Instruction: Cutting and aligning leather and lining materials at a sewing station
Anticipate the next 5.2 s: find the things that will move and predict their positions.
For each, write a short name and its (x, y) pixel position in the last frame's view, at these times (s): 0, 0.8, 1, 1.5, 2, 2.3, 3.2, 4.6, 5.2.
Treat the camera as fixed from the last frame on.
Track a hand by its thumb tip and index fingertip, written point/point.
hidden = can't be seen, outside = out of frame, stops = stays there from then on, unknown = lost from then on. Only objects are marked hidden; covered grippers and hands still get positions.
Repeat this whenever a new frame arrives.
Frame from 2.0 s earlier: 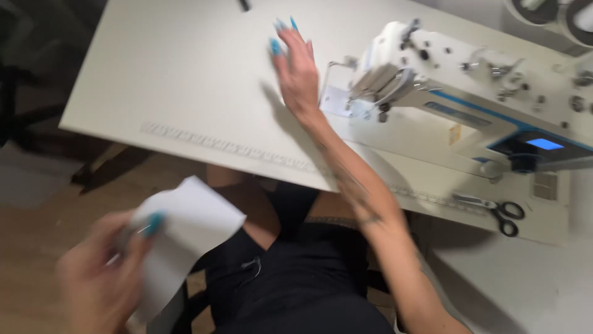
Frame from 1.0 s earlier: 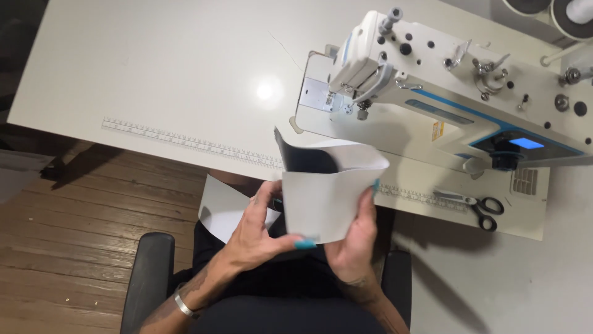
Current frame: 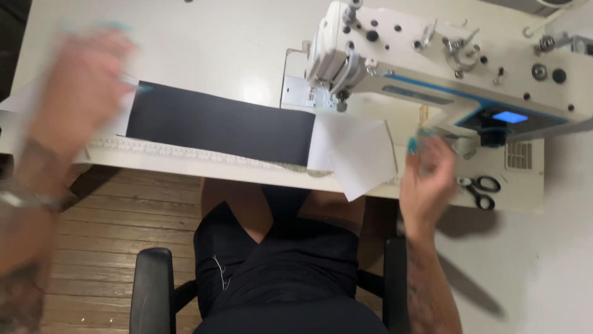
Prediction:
black leather strip with white lining ends: (221, 125) (211, 115) (210, 116) (211, 114) (210, 123) (212, 124) (210, 127) (209, 126) (215, 126)
left hand: (130, 88)/(135, 52) (279, 143)/(294, 119) (277, 144)/(292, 119) (282, 125)/(296, 102) (280, 131)/(297, 116) (292, 127)/(311, 111) (285, 118)/(305, 102) (283, 122)/(305, 108) (274, 139)/(286, 116)
right hand: (413, 147)/(434, 138) (312, 142)/(317, 121) (312, 147)/(304, 125) (314, 137)/(305, 121) (322, 157)/(312, 144) (324, 158)/(314, 147) (313, 148)/(305, 128) (308, 173)/(294, 158) (320, 177)/(313, 138)

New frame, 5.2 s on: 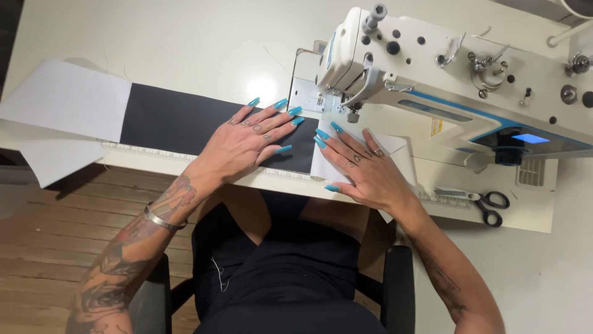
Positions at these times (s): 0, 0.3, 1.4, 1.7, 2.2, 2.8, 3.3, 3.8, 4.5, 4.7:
black leather strip with white lining ends: (219, 128) (219, 113) (220, 105) (221, 105) (221, 103) (220, 103) (221, 102) (220, 103) (217, 117) (213, 126)
left hand: (281, 149)/(294, 125) (278, 130)/(295, 108) (280, 121)/(297, 101) (279, 122)/(297, 101) (280, 120)/(297, 99) (277, 121)/(294, 99) (278, 120)/(295, 99) (276, 122)/(293, 100) (252, 117)/(255, 81) (247, 122)/(246, 106)
right hand: (327, 189)/(321, 148) (331, 167)/(322, 134) (330, 164)/(324, 128) (330, 163)/(324, 128) (332, 163)/(325, 128) (331, 163)/(324, 129) (333, 163)/(324, 128) (343, 152)/(334, 126) (348, 149)/(361, 120) (346, 160)/(358, 130)

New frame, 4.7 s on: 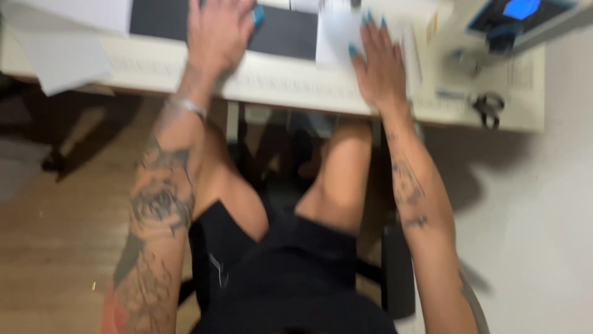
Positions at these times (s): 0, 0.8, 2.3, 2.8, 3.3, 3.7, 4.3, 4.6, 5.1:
black leather strip with white lining ends: (224, 26) (225, 14) outside outside outside outside outside outside (276, 47)
left hand: (257, 15)/(254, 4) (259, 3)/outside outside unknown
right hand: (354, 53)/(362, 25) (356, 42)/(373, 13) (365, 11)/outside (364, 2)/(377, 3) (373, 7)/(371, 3) (368, 2)/(371, 5) outside outside (376, 4)/outside

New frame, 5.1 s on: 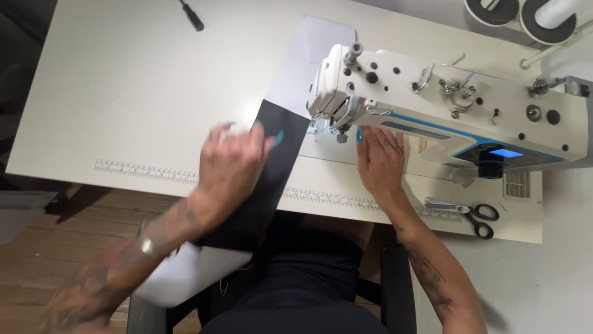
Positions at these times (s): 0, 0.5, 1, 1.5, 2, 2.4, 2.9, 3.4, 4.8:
black leather strip with white lining ends: (257, 178) (261, 178) (282, 191) (298, 211) (303, 252) (278, 246) (294, 238) (296, 243) (282, 241)
black-handled scissors: (468, 212) (468, 212) (468, 212) (468, 212) (468, 212) (468, 212) (466, 207) (466, 213) (317, 203)
left hand: (276, 144)/(255, 134) (279, 104)/(260, 106) (291, 150)/(266, 140) (295, 195)/(281, 196) (292, 242)/(282, 242) (252, 234)/(249, 223) (272, 228)/(261, 219) (269, 229)/(263, 223) (268, 214)/(263, 211)
right hand: (358, 139)/(357, 130) (323, 193)/(320, 173) (322, 190)/(322, 167) (329, 191)/(328, 167) (345, 193)/(338, 174) (356, 197)/(348, 182) (479, 226)/(472, 214) (490, 235)/(492, 219) (317, 230)/(330, 229)

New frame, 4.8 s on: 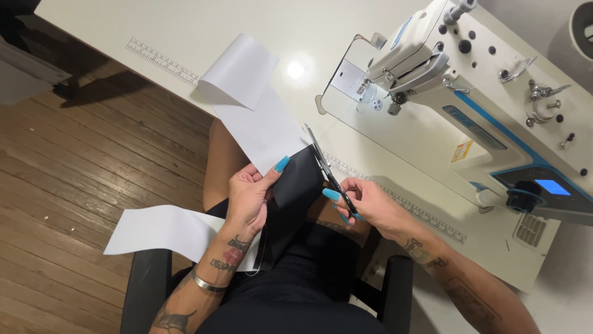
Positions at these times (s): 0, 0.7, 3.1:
black leather strip with white lining ends: (287, 195) (286, 196) (279, 298)
black-handled scissors: (331, 174) (328, 173) (402, 236)
left hand: (285, 162)/(279, 158) (284, 163)/(279, 160) (282, 305)/(276, 286)
right hand: (327, 196)/(337, 202) (325, 196)/(336, 200) (320, 263)/(319, 252)

